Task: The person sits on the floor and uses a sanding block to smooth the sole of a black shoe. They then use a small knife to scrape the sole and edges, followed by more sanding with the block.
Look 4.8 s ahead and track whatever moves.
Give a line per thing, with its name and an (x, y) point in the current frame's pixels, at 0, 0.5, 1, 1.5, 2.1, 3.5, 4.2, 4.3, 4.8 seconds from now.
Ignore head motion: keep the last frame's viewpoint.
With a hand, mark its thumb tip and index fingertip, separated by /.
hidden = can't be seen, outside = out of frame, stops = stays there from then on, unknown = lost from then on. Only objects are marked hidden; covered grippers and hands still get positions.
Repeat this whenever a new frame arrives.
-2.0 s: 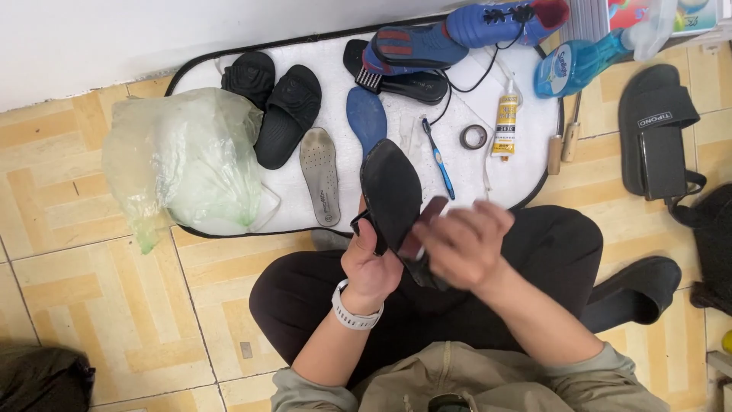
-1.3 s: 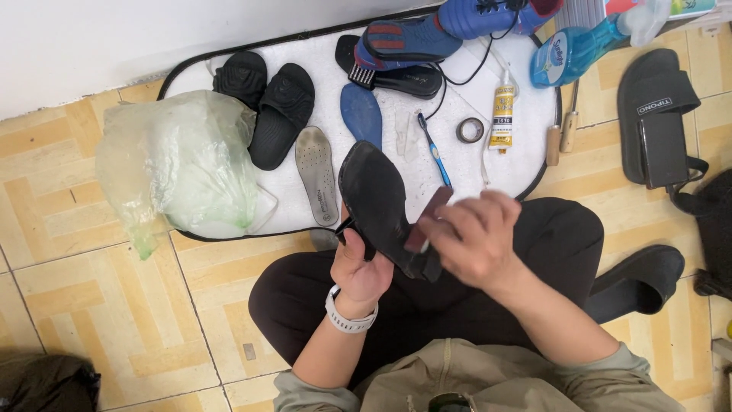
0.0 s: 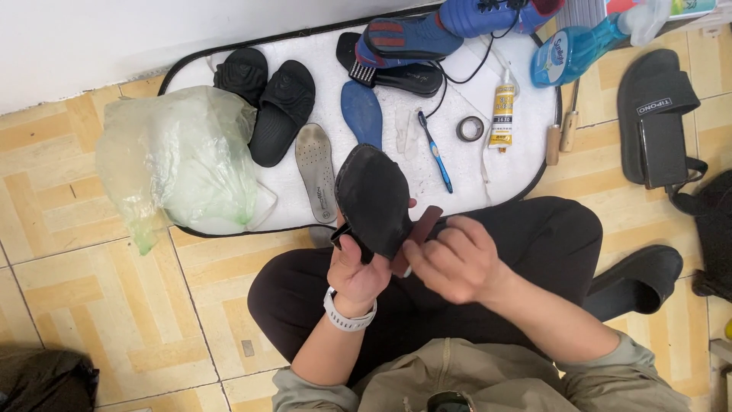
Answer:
black heeled sandal: (375, 206) (383, 206) (392, 214) (402, 220) (407, 225) (411, 217) (419, 245) (421, 242) (428, 244)
reddish-brown sanding block: (416, 238) (422, 235) (442, 198) (434, 200) (442, 163) (462, 140) (481, 188) (475, 209) (479, 205)
left hand: (340, 240)/(366, 187) (345, 220)/(366, 189) (344, 224)/(370, 191) (354, 224)/(384, 191) (355, 220)/(392, 193) (367, 213)/(387, 179) (384, 186)/(445, 195) (395, 189)/(444, 194) (408, 188)/(453, 196)
right hand: (411, 259)/(407, 251) (428, 259)/(416, 244) (443, 209)/(434, 201) (429, 208)/(424, 207) (448, 166)/(431, 172) (476, 138)/(452, 148) (504, 169)/(475, 183) (496, 190)/(468, 211) (474, 208)/(473, 208)

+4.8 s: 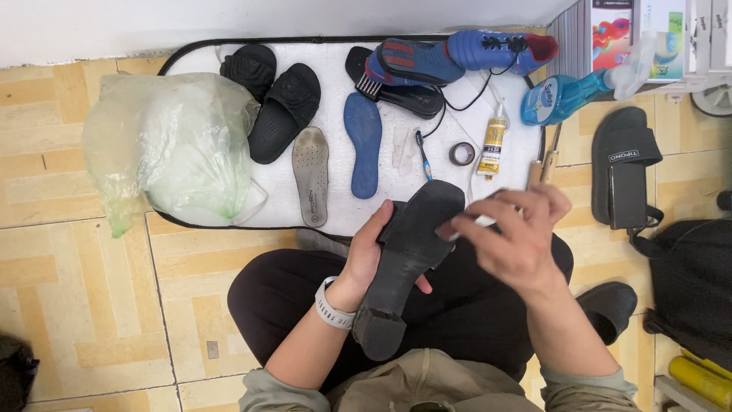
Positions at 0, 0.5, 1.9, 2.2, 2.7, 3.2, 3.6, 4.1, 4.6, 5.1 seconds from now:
reddish-brown sanding block: (457, 225) (459, 207) (427, 244) (422, 241) (451, 215) (445, 201) (461, 200) (449, 199) (424, 240) (477, 191)
left hand: (391, 202)/(433, 215) (386, 203)/(424, 213) (402, 208)/(431, 210) (400, 204)/(437, 209) (394, 210)/(436, 219) (391, 213)/(432, 216) (393, 217)/(434, 213) (395, 218)/(434, 212) (397, 215)/(436, 209) (385, 213)/(425, 209)
right hand: (453, 227)/(452, 227) (451, 233)/(447, 226) (428, 249)/(421, 254) (424, 248)/(413, 252) (442, 213)/(437, 223) (441, 203)/(435, 206) (451, 200)/(447, 209) (448, 194)/(439, 204) (420, 250)/(412, 252) (466, 189)/(463, 197)

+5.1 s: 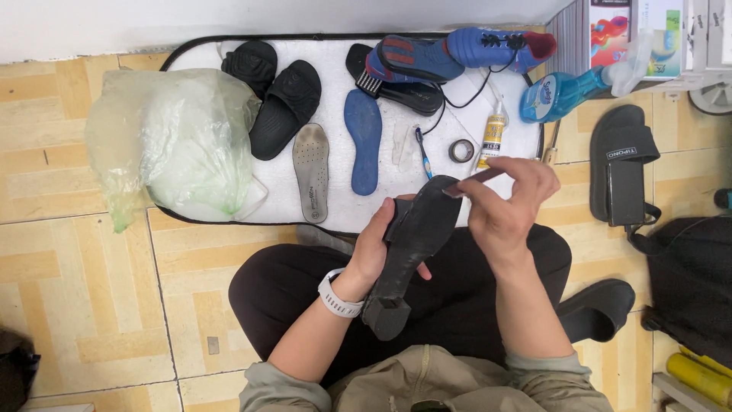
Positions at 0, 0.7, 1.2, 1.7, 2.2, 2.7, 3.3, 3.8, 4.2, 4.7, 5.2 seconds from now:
black heeled sandal: (412, 247) (407, 245) (404, 241) (404, 240) (403, 244) (404, 248) (403, 246) (410, 249) (412, 243) (416, 215) (410, 220)
reddish-brown sanding block: (476, 180) (465, 209) (463, 209) (446, 242) (492, 173) (441, 228) (448, 219) (458, 186) (482, 168) (455, 167) (432, 185)
left hand: (386, 202)/(425, 199) (383, 197)/(422, 194) (376, 196)/(413, 193) (375, 195)/(403, 188) (376, 200)/(416, 196) (386, 204)/(425, 198) (384, 201)/(425, 199) (388, 201)/(431, 203) (386, 195)/(426, 197) (397, 167)/(438, 187) (392, 172)/(421, 175)
right hand: (465, 178)/(463, 186) (456, 221)/(451, 214) (450, 214)/(449, 219) (439, 253)/(427, 263) (475, 171)/(475, 180) (424, 236)/(422, 245) (442, 233)/(429, 236) (449, 192)/(442, 193) (465, 163)/(463, 173) (418, 166)/(445, 170) (432, 232)/(423, 195)

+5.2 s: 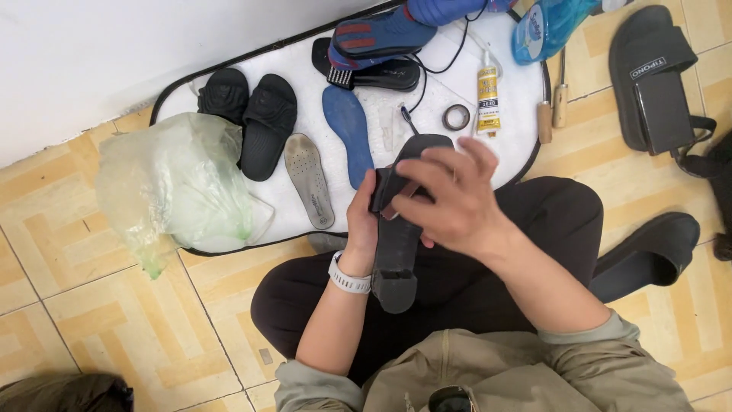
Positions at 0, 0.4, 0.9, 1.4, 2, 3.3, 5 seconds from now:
black heeled sandal: (400, 227) (402, 231) (402, 240) (408, 239) (406, 234) (424, 232) (432, 228)
reddish-brown sanding block: (403, 197) (435, 179) (414, 208) (428, 198) (421, 221) (445, 194) (451, 191)
left hand: (373, 182)/(404, 178) (373, 184)/(420, 188) (378, 182)/(423, 181) (381, 181)/(431, 185) (373, 181)/(410, 189) (404, 193)/(440, 187) (407, 193)/(443, 184)
right hand: (405, 249)/(399, 206) (429, 169)/(431, 187) (397, 235)/(415, 216) (425, 192)/(421, 207) (414, 255)/(419, 218) unknown

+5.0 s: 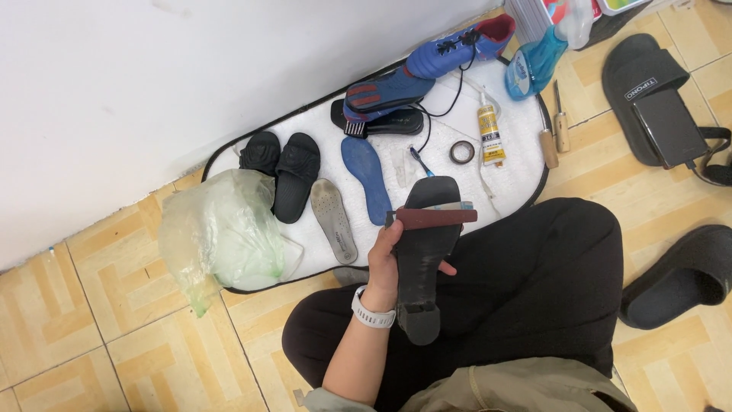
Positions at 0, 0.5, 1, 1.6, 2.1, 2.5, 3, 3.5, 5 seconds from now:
black heeled sandal: (423, 252) (430, 252) (411, 252) (400, 259) (401, 260) (397, 266) (403, 262) (408, 266) (402, 260)
reddish-brown sanding block: (436, 216) (443, 215) (419, 215) (406, 234) (401, 222) (387, 248) (415, 218) (400, 232) (400, 249)
left hand: (396, 223)/(428, 211) (403, 221)/(433, 210) (382, 220)/(421, 211) (376, 233)/(403, 210) (361, 229)/(405, 213) (363, 225)/(406, 213) (371, 228)/(409, 217) (376, 229)/(415, 219) (369, 222)/(400, 216)

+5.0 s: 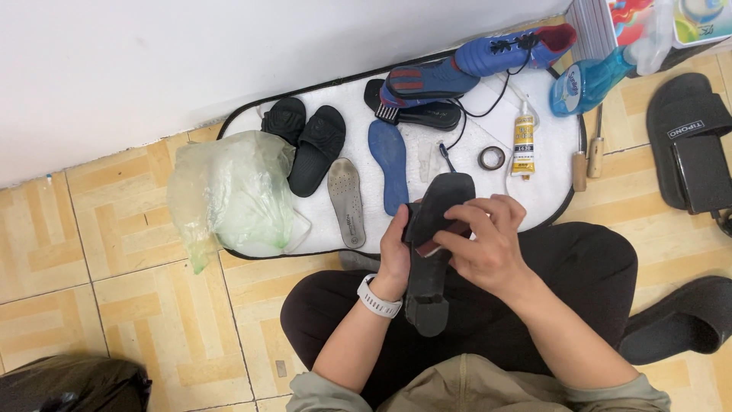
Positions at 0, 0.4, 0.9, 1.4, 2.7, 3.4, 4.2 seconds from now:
black heeled sandal: (431, 250) (435, 246) (442, 250) (434, 244) (406, 222) (430, 237) (429, 240)
reddish-brown sanding block: (440, 237) (458, 227) (487, 189) (474, 221) (490, 170) stops
small wooden-handled knife: (579, 160) (579, 160) (579, 160) (579, 160) (580, 139) (528, 212) (505, 202)
left hand: (404, 205)/(438, 203) (402, 201)/(443, 199) (410, 206)/(448, 201) (401, 204)/(440, 193) (368, 193)/(400, 185) (393, 192)/(442, 194) (394, 198)/(445, 201)
right hand: (445, 222)/(443, 232) (451, 218)/(454, 226) (467, 191)/(469, 202) (472, 213)/(470, 226) (576, 153)/(585, 147) (538, 222)/(518, 210) (506, 219)/(497, 208)

